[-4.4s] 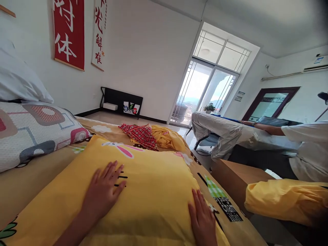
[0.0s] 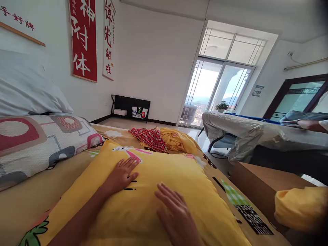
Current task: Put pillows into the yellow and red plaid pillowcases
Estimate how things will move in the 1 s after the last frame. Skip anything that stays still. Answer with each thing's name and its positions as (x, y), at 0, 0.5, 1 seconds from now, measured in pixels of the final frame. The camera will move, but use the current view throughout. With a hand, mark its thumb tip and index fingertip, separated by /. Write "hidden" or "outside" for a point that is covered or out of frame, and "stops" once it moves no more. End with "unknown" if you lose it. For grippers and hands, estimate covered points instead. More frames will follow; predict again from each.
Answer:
left hand: (137, 171)/(139, 161) (105, 204)/(113, 185) (91, 161)/(97, 149)

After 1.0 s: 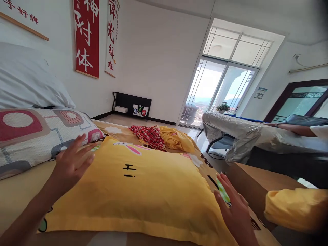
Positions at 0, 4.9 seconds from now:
yellow pillowcase with carrot print: (176, 139) (202, 143)
left hand: (92, 154)/(98, 143) (145, 195)/(152, 185)
right hand: (218, 189)/(219, 173) (181, 94)/(180, 90)

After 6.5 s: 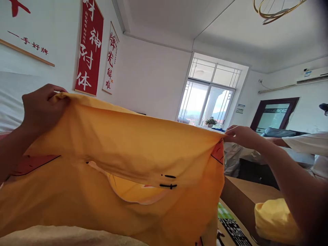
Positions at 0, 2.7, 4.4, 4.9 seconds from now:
yellow pillowcase with carrot print: (123, 174) (145, 182) (138, 215) (138, 215)
right hand: (222, 142)/(225, 143) (177, 174)/(176, 169) unknown

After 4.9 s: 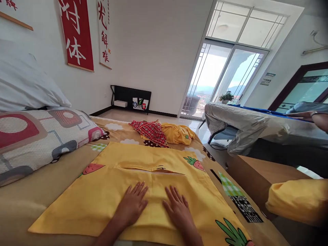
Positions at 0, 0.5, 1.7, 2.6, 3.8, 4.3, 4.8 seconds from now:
yellow pillowcase with carrot print: (146, 188) (146, 188) (146, 188) (146, 188) (146, 188) (146, 188) (149, 181)
left hand: (148, 200)/(149, 187) (127, 186)/(132, 175) (107, 182)/(108, 174) (115, 154)/(116, 151) (133, 162)/(137, 156) (151, 170)/(154, 163) (153, 158)/(152, 158)
right hand: (164, 200)/(166, 188) (174, 194)/(178, 182) (187, 180)/(189, 174) (180, 162)/(180, 157) (170, 173)/(168, 173) (151, 180)/(148, 177) (145, 189)/(145, 189)

